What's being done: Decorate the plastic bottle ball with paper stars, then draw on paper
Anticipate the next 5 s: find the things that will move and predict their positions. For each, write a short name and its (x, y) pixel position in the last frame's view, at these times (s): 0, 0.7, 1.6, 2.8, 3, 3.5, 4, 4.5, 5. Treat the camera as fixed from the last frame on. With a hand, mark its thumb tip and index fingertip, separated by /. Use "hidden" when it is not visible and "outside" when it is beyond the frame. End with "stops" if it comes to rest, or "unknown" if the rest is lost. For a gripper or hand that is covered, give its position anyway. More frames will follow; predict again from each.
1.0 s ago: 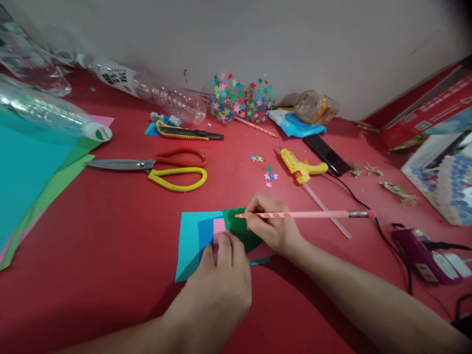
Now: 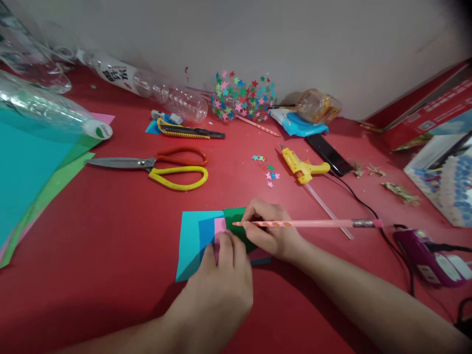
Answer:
pink patterned pencil: (305, 223) (323, 195) (314, 221) (309, 218) (310, 217) (311, 217) (317, 219) (319, 217) (316, 221)
small dark green paper: (240, 229) (251, 226) (244, 226) stops
left hand: (235, 268)/(239, 243) (234, 265)/(243, 242) (232, 265)/(238, 250) (241, 271)/(248, 243) stops
right hand: (245, 224)/(249, 228) (261, 193)/(259, 194) (253, 217)/(255, 220) (255, 222)/(259, 226) (255, 221)/(258, 225) (254, 213)/(257, 218) (259, 217)/(264, 221) (261, 220)/(267, 223) (257, 219)/(263, 224)

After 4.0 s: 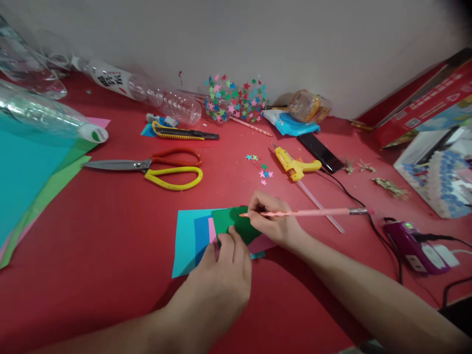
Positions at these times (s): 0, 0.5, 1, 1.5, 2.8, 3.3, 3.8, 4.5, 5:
pink patterned pencil: (306, 213) (308, 211) (305, 215) (297, 221) (311, 218) (307, 226) (311, 207) (311, 212) (307, 209)
right hand: (252, 214)/(257, 217) (254, 217)/(259, 219) (250, 215)/(255, 220) (242, 218)/(246, 222) (253, 213)/(258, 217) (247, 223)/(252, 226) (255, 200)/(255, 208) (254, 216)/(258, 219) (254, 216)/(257, 220)

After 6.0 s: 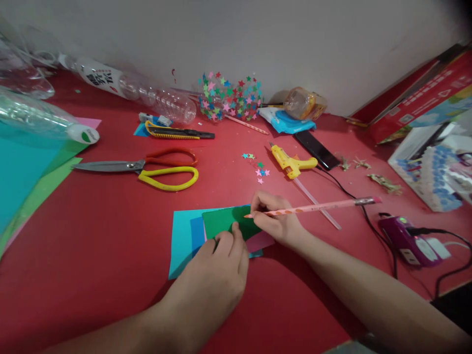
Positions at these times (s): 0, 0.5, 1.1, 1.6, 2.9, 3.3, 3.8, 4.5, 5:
pink patterned pencil: (312, 207) (314, 207) (303, 215) (308, 216) (311, 219) (310, 219) (310, 223) (299, 213) (299, 212)
small dark green paper: (229, 221) (230, 221) (229, 221) (229, 221) (228, 221) (228, 221) (221, 223) (215, 224) (216, 225)
right hand: (255, 214)/(259, 217) (256, 215)/(260, 218) (246, 215)/(250, 220) (249, 213)/(253, 218) (250, 219)/(255, 223) (249, 219)/(254, 222) (251, 211)/(253, 209) (247, 216)/(250, 219) (246, 213)/(250, 216)

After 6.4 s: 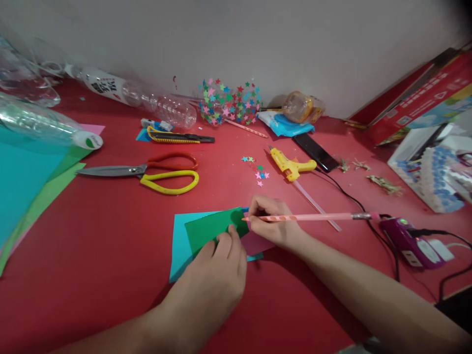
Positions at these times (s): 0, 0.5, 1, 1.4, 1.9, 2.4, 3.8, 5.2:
pink patterned pencil: (310, 217) (299, 224) (302, 226) (309, 224) (305, 229) (298, 229) (281, 246) (287, 219)
small dark green paper: (216, 228) (216, 228) (216, 228) (216, 227) (215, 228) (216, 227) (213, 195) (213, 195)
small pink paper: (251, 242) (251, 242) (251, 242) (251, 242) (251, 242) (251, 242) (240, 234) (241, 239)
left hand: (226, 262)/(238, 240) (227, 262)/(239, 237) (227, 261)/(239, 238) (227, 263)/(238, 240) (227, 263)/(239, 239) (225, 261)/(238, 238) (226, 264)/(238, 240) (232, 273)/(239, 249)
right hand: (251, 219)/(256, 221) (242, 220)/(247, 222) (245, 218)/(250, 221) (251, 215)/(255, 218) (244, 223)/(250, 226) (250, 204)/(247, 202) (239, 211)/(232, 212) (242, 227)/(241, 230)

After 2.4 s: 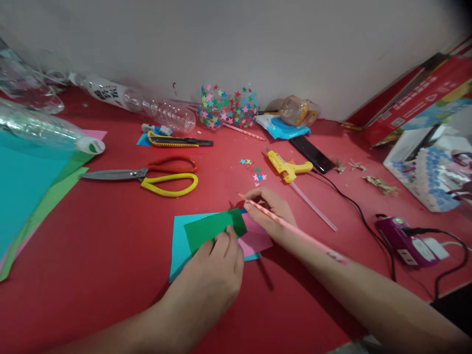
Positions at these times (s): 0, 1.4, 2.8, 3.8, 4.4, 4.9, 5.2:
pink patterned pencil: (294, 229) (278, 246) (283, 220) (286, 221) (293, 221) (292, 221) (287, 224)
small dark green paper: (215, 228) (211, 197) stops
small pink paper: (251, 237) (237, 230) (240, 239) stops
left hand: (223, 261)/(237, 239) (225, 264)/(236, 241) (230, 272)/(237, 250) stops
right hand: (247, 205)/(245, 203) (237, 212)/(230, 214) (240, 228)/(239, 231) (235, 219)/(239, 224) (243, 224)/(244, 227) (243, 226)/(245, 229) (238, 226)/(239, 231)

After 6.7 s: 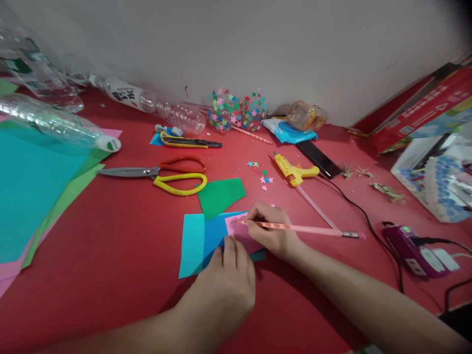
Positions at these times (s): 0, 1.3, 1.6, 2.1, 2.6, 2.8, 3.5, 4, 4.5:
pink patterned pencil: (300, 229) (295, 234) (304, 219) (299, 217) (298, 217) (298, 217) (301, 218) (304, 216) (300, 219)
small pink paper: (247, 238) (240, 231) (248, 232) stops
right hand: (250, 223)/(252, 227) (245, 227)/(247, 231) (253, 214)/(253, 215) (252, 222)/(254, 226) (252, 224)/(253, 227) (251, 221)/(253, 225) (253, 218)/(255, 222) (257, 221)/(259, 225) (251, 221)/(255, 226)

